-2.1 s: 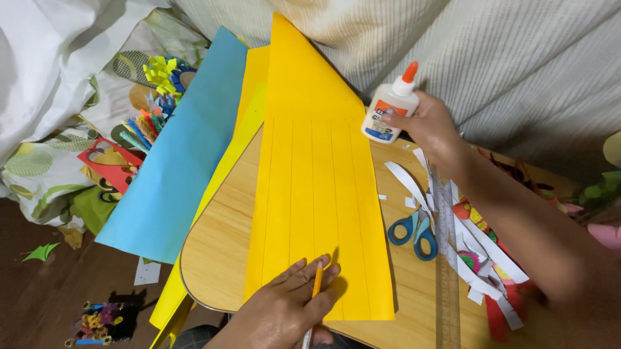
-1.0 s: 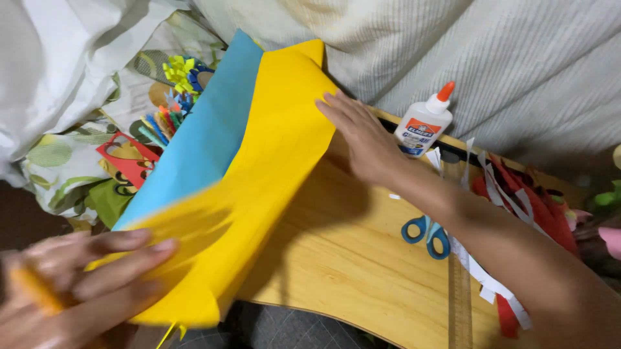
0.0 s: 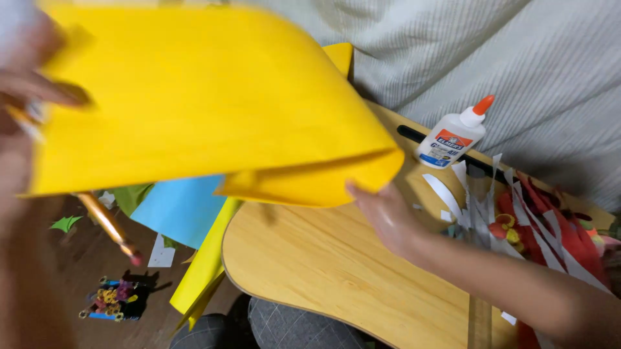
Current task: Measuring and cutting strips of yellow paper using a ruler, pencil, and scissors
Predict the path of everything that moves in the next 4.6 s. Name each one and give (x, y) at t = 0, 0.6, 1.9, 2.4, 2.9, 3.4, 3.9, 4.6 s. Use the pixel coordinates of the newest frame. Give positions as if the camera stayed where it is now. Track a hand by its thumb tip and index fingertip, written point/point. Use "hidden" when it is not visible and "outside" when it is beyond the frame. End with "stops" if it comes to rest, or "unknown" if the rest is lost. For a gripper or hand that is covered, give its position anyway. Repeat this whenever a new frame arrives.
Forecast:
yellow paper sheet with pencil lines: (223, 107) (291, 165) (289, 178) (285, 187) (289, 192) (302, 180) (299, 176) (324, 134)
yellow pencil with red eraser: (85, 197) (185, 198) (204, 199) (181, 180) (188, 182) (183, 190) (145, 206) (145, 142)
left hand: (31, 149)/(63, 104) (202, 172)/(197, 168) (209, 194)/(206, 172) (180, 179)/(170, 173) (187, 183)/(179, 174) (203, 177)/(192, 170) (218, 179)/(213, 154) (188, 107)/(203, 146)
right hand: (348, 186)/(350, 164) (397, 165)/(402, 141) (372, 164)/(366, 150) (368, 190)/(375, 158) (375, 196)/(378, 165) (396, 187)/(398, 153) (399, 159)/(398, 138) (393, 124)/(388, 131)

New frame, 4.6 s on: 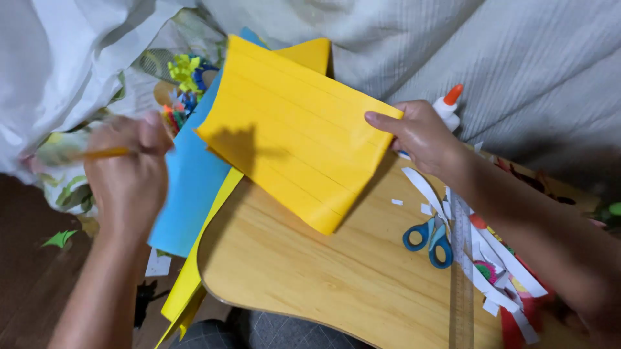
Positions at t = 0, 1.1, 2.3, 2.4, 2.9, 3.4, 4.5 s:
yellow paper sheet with pencil lines: (299, 131) (285, 87) (243, 220) (244, 224) (253, 223) (257, 237) (264, 182)
yellow pencil with red eraser: (105, 153) (376, 285) stops
left hand: (148, 113)/(171, 153) (260, 157)/(259, 148) (158, 198)/(173, 211) (163, 200)/(178, 214) (166, 227)/(191, 235) (186, 206)/(148, 242) (195, 196)/(192, 189)
right hand: (368, 116)/(364, 123) (365, 129)/(355, 129) (328, 329)/(287, 240) (314, 297)/(278, 235) (351, 212)/(306, 199) (357, 245)/(321, 209) (359, 167)/(368, 149)

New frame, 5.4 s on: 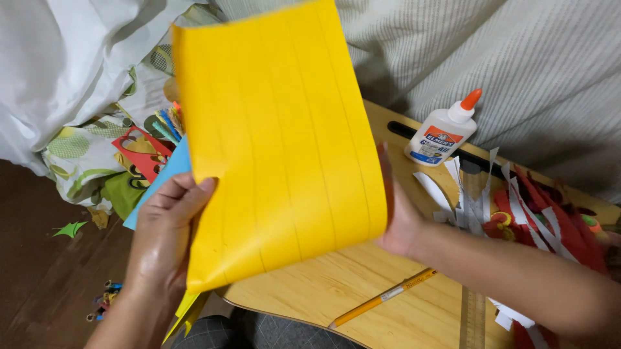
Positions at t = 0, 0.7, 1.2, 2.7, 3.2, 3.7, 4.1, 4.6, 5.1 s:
yellow paper sheet with pencil lines: (279, 145) (314, 231) (323, 226) (322, 237) (324, 237) (323, 236) (321, 235) (324, 234) (326, 211)
left hand: (210, 185)/(206, 183) (275, 154)/(267, 154) (254, 136)/(244, 116) (254, 148)/(247, 132) (255, 146)/(249, 131) (255, 144)/(250, 130) (250, 138)/(250, 124) (252, 138)/(253, 124) (267, 127)/(269, 119)
right hand: (389, 134)/(325, 154) (340, 156)/(343, 132) (353, 164)/(355, 138) (365, 168)/(365, 122) (367, 165)/(370, 129) (367, 164)/(371, 129) (367, 158)/(372, 129) (366, 155)/(374, 127) (350, 135)/(352, 99)

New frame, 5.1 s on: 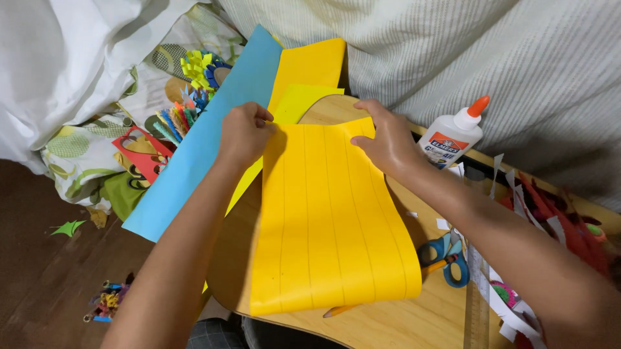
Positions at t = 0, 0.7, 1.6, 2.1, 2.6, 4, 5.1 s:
left hand: (269, 129)/(271, 120) (289, 119)/(290, 113) (290, 118)/(290, 114) (353, 124)/(340, 100) (348, 212)/(334, 150) (348, 132)/(341, 85) (389, 334)/(414, 280)
right hand: (353, 139)/(356, 103) (366, 138)/(356, 105) (310, 192)/(304, 158) (306, 207)/(319, 182) (314, 202)/(302, 158) (316, 196)/(303, 156) (321, 181)/(306, 149)

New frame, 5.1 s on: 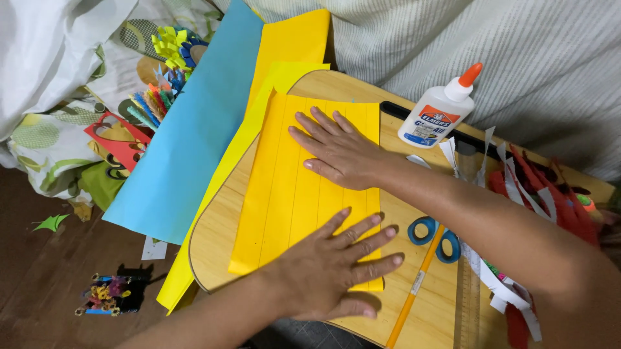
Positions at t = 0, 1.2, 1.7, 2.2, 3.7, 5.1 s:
yellow paper sheet with pencil lines: (310, 189) (316, 194) (317, 192) (315, 188) (316, 177) (314, 136)
blue-handled scissors: (438, 233) (438, 233) (438, 233) (438, 233) (438, 233) (411, 233)
left hand: (379, 315)/(404, 259) (282, 326)/(234, 240) (292, 142)/(289, 115) (296, 118)/(290, 92) (285, 266)/(290, 248) (398, 250)/(396, 247)
right hand: (307, 162)/(290, 129) (306, 173)/(292, 132) (303, 173)/(288, 134) (316, 292)/(275, 252) (426, 195)/(387, 176) (374, 171)/(350, 143)

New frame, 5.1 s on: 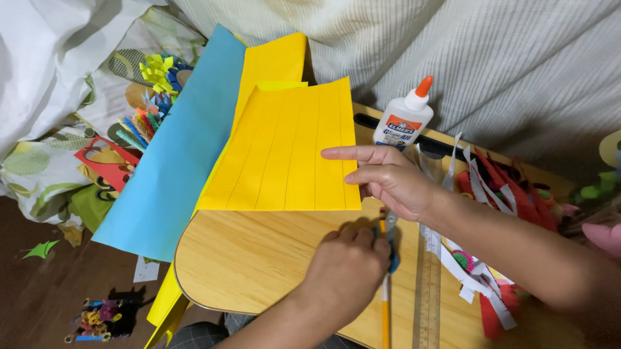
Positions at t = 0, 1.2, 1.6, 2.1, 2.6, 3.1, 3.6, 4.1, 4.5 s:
yellow paper sheet with pencil lines: (289, 150) (296, 136) (297, 136) (299, 141) (299, 137) (301, 131) (293, 131) (276, 154) (275, 164)
yellow pencil with red eraser: (386, 288) (365, 268) (361, 271) (382, 271) (405, 261) stops
blue-handled scissors: (387, 238) (389, 236) (389, 236) (389, 236) (377, 243) (373, 234) (296, 277) (296, 272) (306, 271)
left hand: (376, 254)/(374, 252) (392, 277)/(387, 278) (387, 285)/(389, 286) (434, 307)/(422, 308) (350, 258)/(343, 262) (370, 243)/(378, 244) (310, 320)/(288, 297) (295, 321)/(303, 266) (306, 316)/(306, 268)
right hand: (347, 180)/(324, 155) (346, 162)/(326, 140) (346, 160)/(326, 140) (355, 162)/(329, 136) (347, 176)/(327, 139) (345, 169)/(327, 131) (337, 182)/(324, 126) (328, 213)/(319, 145) (328, 226)/(318, 158)

